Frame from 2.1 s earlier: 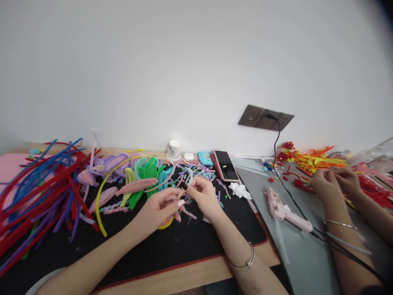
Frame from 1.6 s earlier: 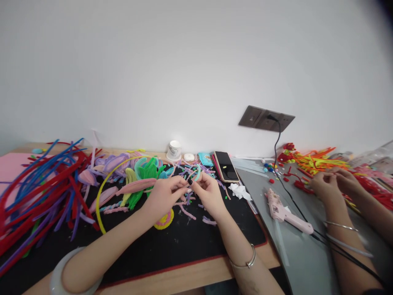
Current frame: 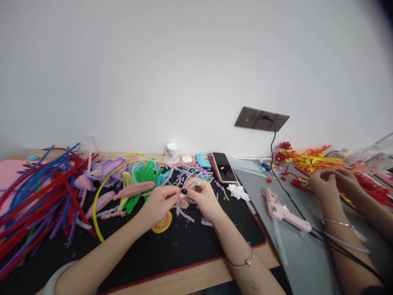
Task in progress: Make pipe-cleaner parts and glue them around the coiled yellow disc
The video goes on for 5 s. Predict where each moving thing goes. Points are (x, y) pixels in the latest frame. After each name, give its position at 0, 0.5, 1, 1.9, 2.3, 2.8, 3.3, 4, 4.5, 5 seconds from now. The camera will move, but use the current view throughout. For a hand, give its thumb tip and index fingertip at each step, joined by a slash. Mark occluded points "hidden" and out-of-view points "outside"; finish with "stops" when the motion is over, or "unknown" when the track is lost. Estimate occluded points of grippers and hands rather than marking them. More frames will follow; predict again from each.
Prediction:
pink and mint twisted pipe-cleaner strand: (182, 195) (184, 203) (182, 196) (180, 196) (170, 179) (174, 183) (170, 179) (168, 177) (170, 178) (178, 183)
left hand: (184, 193)/(185, 205) (189, 200)/(185, 209) (182, 195)/(179, 205) (185, 193)/(182, 201) (173, 179)/(174, 181) (176, 183)/(178, 180) (173, 179)/(175, 178) (170, 177)/(172, 178) (172, 178)/(175, 177) (175, 185)/(179, 184)
right hand: (184, 191)/(186, 191) (186, 196)/(186, 197) (182, 190)/(186, 191) (192, 184)/(193, 189) (198, 186)/(197, 187) (196, 185)/(192, 186) (202, 176)/(198, 177) (186, 181)/(183, 184) (191, 173)/(188, 174) (185, 182)/(183, 186)

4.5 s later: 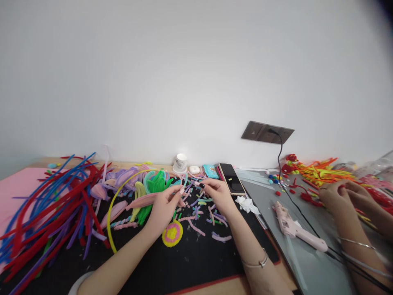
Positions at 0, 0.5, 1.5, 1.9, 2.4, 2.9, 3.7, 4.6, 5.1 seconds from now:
pink and mint twisted pipe-cleaner strand: (182, 189) (189, 195) (195, 194) (194, 195) (194, 195) (192, 199) (190, 201) (188, 204) (191, 206)
left hand: (184, 190)/(186, 188) (187, 196)/(191, 195) (187, 201)/(192, 195) (186, 202)/(191, 197) (186, 200)/(190, 200) (191, 202)/(193, 207) (193, 200)/(193, 207) (194, 201)/(193, 208) (196, 204)/(194, 209)
right hand: (202, 185)/(199, 185) (196, 194)/(194, 197) (195, 198)/(194, 196) (196, 198)/(199, 201) (196, 198)/(199, 201) (195, 199)/(195, 199) (197, 198)/(197, 198) (199, 195)/(196, 190) (196, 198)/(195, 189)

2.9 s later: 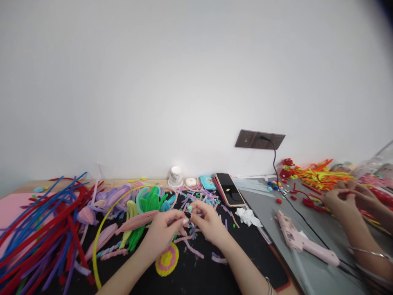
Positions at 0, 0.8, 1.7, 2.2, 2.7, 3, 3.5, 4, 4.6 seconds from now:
pink and mint twisted pipe-cleaner strand: (187, 216) (184, 218) (183, 222) stops
left hand: (186, 219)/(188, 225) (187, 217)/(189, 224) (189, 218)/(189, 226) (191, 221)/(190, 228) (190, 222)/(188, 225) (189, 222)/(188, 225) (189, 221)/(189, 223) (187, 222)/(187, 234) (189, 221)/(189, 226)
right hand: (190, 215)/(190, 216) (192, 214)/(192, 214) (194, 211)/(191, 205) (191, 214)/(190, 204) (188, 224)/(188, 217) (188, 224)/(185, 214) (188, 219)/(187, 213) (187, 217)/(189, 213) (189, 215)/(191, 218)

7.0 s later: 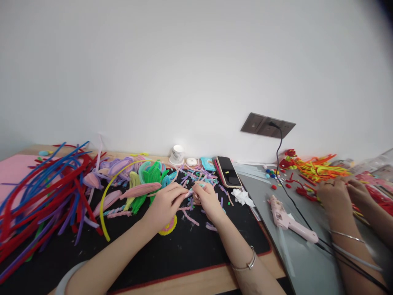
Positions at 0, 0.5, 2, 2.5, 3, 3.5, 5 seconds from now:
left hand: (186, 193)/(190, 196) (186, 193)/(189, 196) (188, 193)/(188, 196) (184, 193)/(186, 189) (182, 191)/(184, 190) (181, 191)/(185, 191) (190, 193)/(187, 196)
right hand: (193, 187)/(199, 196) (192, 186)/(199, 196) (191, 188)/(192, 190) (192, 187)/(196, 191) (191, 188)/(193, 192) (190, 189)/(193, 193) (191, 188)/(194, 186)

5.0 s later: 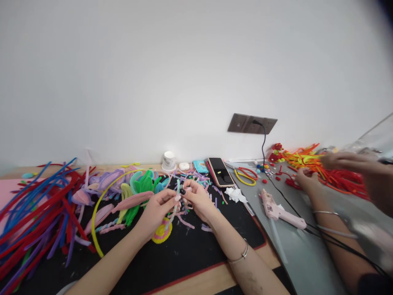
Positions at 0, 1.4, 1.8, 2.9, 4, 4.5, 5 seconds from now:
left hand: (181, 197)/(179, 200) (179, 200)/(180, 202) (184, 201)/(182, 209) (179, 198)/(180, 200) (171, 202)/(179, 202) (172, 197)/(174, 206) unknown
right hand: (181, 193)/(185, 190) (180, 192)/(183, 196) (182, 194)/(183, 200) (181, 192)/(184, 194) (182, 200)/(184, 204) (181, 195)/(179, 202) (181, 205)/(182, 208)

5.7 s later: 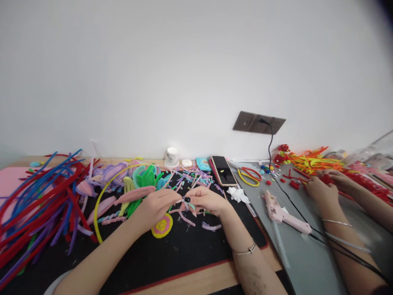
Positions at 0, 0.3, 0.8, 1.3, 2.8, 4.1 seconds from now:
pink and mint twisted pipe-cleaner strand: (184, 201) (183, 200) (179, 195) (182, 198) (182, 199) (184, 202)
right hand: (187, 199)/(184, 208) (184, 205)/(189, 208) (181, 198)/(190, 203) (184, 198)/(183, 206) (186, 203)/(187, 207) (193, 211)/(185, 213)

